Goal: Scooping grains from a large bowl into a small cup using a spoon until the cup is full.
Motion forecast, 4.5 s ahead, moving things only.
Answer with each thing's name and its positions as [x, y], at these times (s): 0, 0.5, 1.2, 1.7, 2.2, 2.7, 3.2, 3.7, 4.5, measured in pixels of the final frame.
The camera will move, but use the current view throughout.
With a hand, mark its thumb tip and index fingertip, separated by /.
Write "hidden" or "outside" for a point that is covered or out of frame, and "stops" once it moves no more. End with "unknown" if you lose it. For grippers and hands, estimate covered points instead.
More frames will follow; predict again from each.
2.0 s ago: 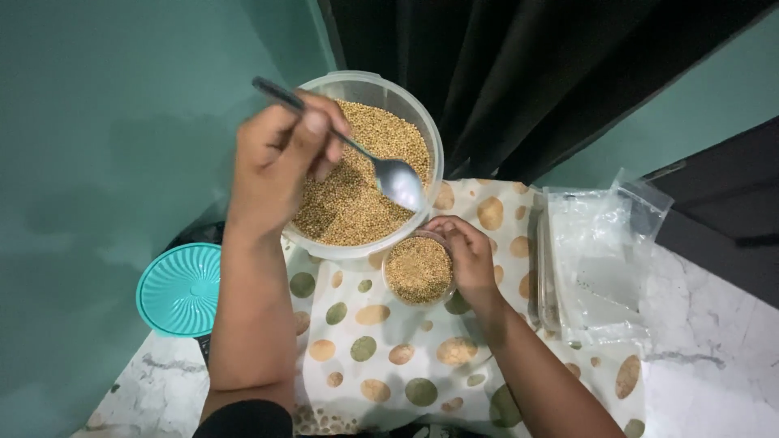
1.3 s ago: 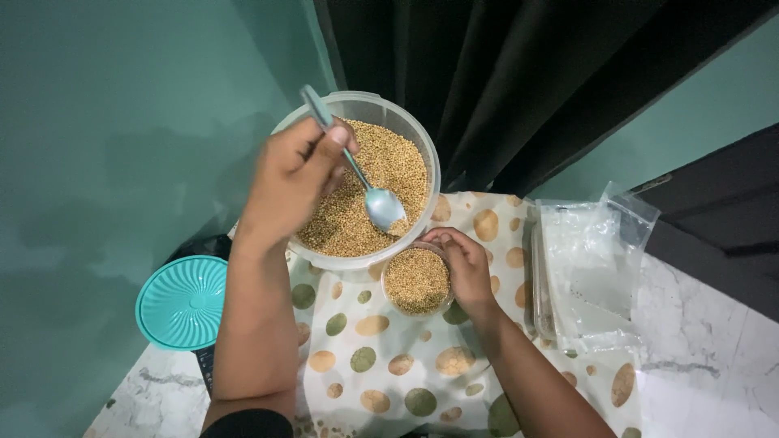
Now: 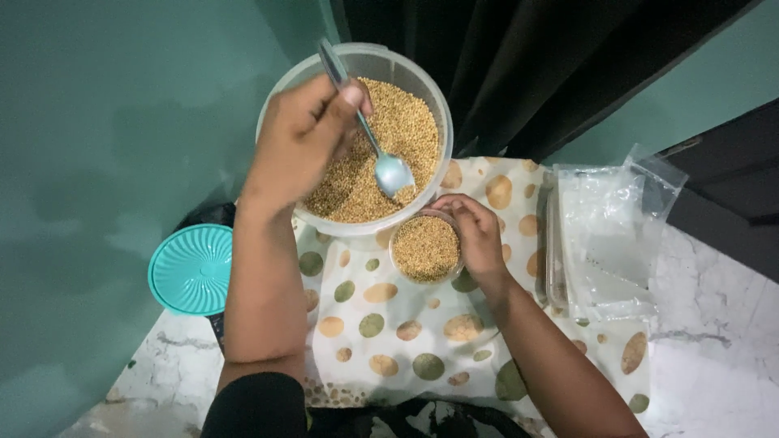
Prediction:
metal spoon: [368, 129] [372, 135] [387, 141] [370, 133] [380, 141] [371, 98] [376, 127] [367, 128] [379, 125]
left hand: [357, 96]/[370, 118] [347, 89]/[359, 108] [377, 104]/[383, 126] [360, 91]/[368, 118] [351, 96]/[364, 113] [345, 70]/[360, 84] [366, 96]/[377, 115] [338, 80]/[350, 101] [366, 92]/[376, 112]

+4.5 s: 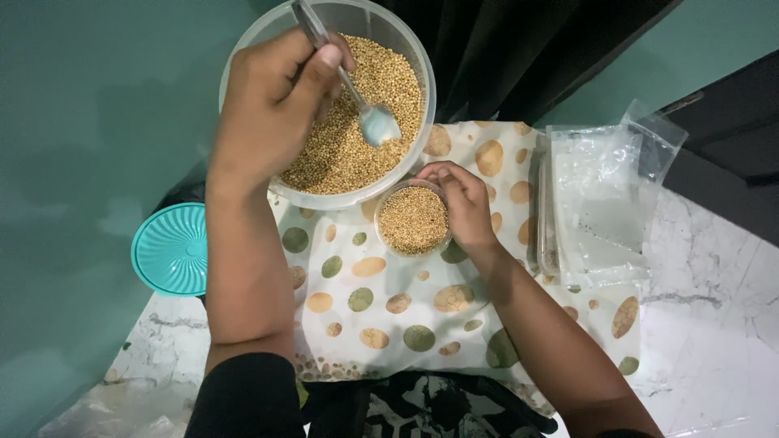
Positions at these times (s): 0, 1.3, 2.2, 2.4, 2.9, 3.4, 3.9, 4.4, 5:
metal spoon: [348, 83] [348, 89] [355, 98] [344, 96] [348, 104] [342, 72] [344, 94] [344, 99] [333, 88]
left hand: [330, 44]/[345, 67] [300, 48]/[326, 64] [346, 64]/[348, 91] [325, 43]/[337, 76] [299, 43]/[305, 75] [292, 53]/[306, 87] [310, 66]/[317, 98] [291, 57]/[295, 95] [285, 70]/[302, 99]
right hand: [442, 169]/[423, 177] [426, 186]/[405, 179] [430, 190]/[412, 179] [429, 187]/[408, 181] [436, 182]/[416, 182] [434, 184]/[410, 180] [434, 185]/[409, 180] [469, 162]/[454, 155] [338, 99]/[349, 101]

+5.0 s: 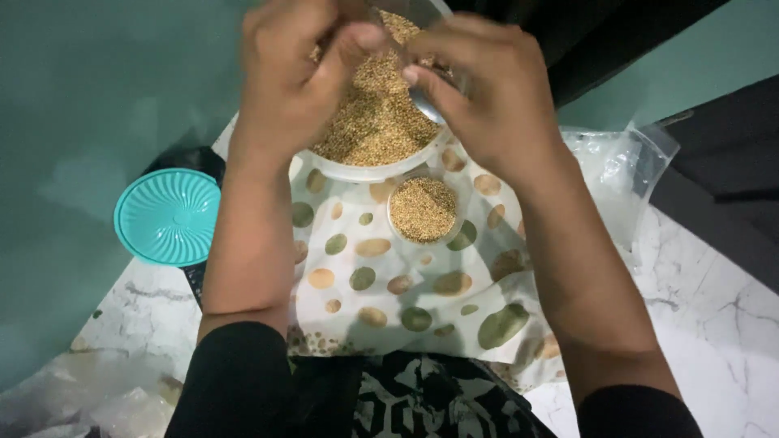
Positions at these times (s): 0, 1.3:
metal spoon: [399, 56] [396, 85]
left hand: [370, 29]/[367, 64] [209, 315]/[203, 313]
right hand: [398, 69]/[406, 72] [385, 91]/[394, 88]

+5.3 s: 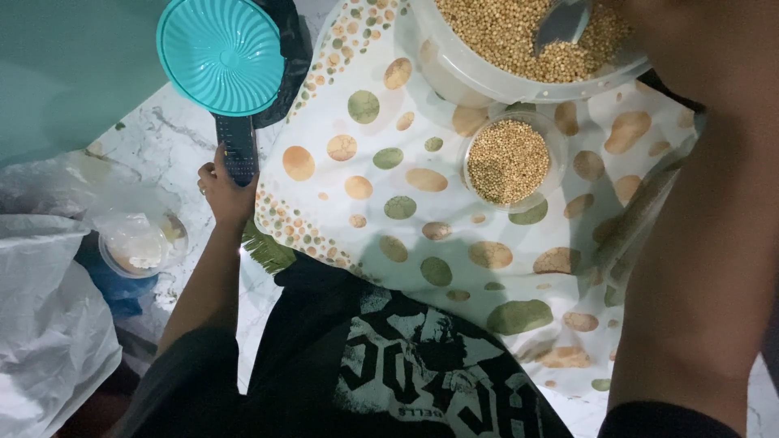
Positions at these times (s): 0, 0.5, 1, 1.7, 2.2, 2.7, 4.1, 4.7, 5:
black smartphone: [237, 147] [236, 137] [232, 162] [300, 72] [290, 52] [295, 50] [296, 41] stops
round teal ribbed lid: [220, 54] [220, 54] [220, 54] [220, 54] [193, 52] [198, 58] stops
left hand: [257, 173]/[219, 147] [259, 158]/[207, 133] [259, 177]/[214, 160] [319, 82]/[300, 60] [316, 75]/[267, 50] [321, 56]/[274, 48] [315, 49]/[274, 43] [322, 53]/[276, 36] [318, 50]/[278, 34]

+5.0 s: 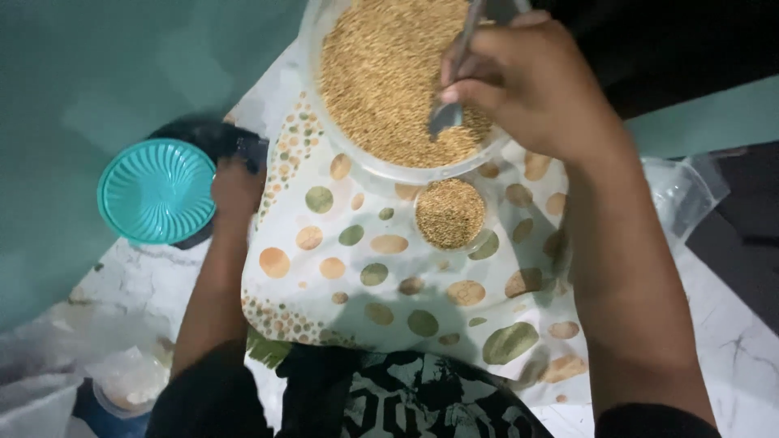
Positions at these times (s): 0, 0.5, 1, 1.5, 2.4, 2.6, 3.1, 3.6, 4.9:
metal spoon: [460, 63] [455, 67] [474, 61] [447, 28] [505, 27] [499, 20] [493, 41] [475, 19] [496, 34]
black smartphone: [250, 153] [262, 146] [294, 127] stops
left hand: [267, 156]/[229, 153] [377, 45]/outside outside/[476, 39] outside outside/[478, 14] outside/[476, 1] outside/[489, 24] outside outside/[487, 11]
right hand: [433, 91]/[448, 84] [442, 102]/[453, 109] [599, 75]/[569, 65] [561, 80]/[533, 86] [518, 91]/[500, 89] [513, 88]/[496, 87] [507, 88]/[493, 86] [508, 87]/[492, 87] [501, 86]/[489, 84]

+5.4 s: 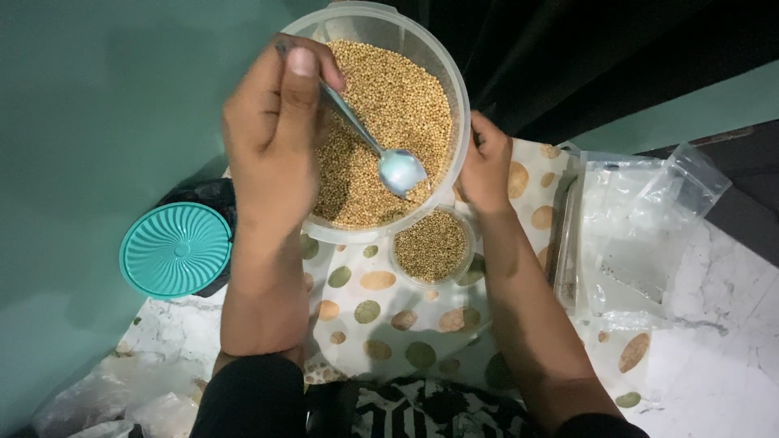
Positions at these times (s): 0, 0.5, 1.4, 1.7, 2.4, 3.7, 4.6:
metal spoon: [355, 124] [340, 116] [339, 109] [367, 122] [347, 121] [339, 114] [360, 121]
left hand: [308, 54]/[340, 93] [252, 43]/[293, 74] [244, 62]/[293, 77] [331, 68]/[357, 97] [275, 44]/[314, 82] [248, 59]/[295, 83] [315, 58]/[345, 92]

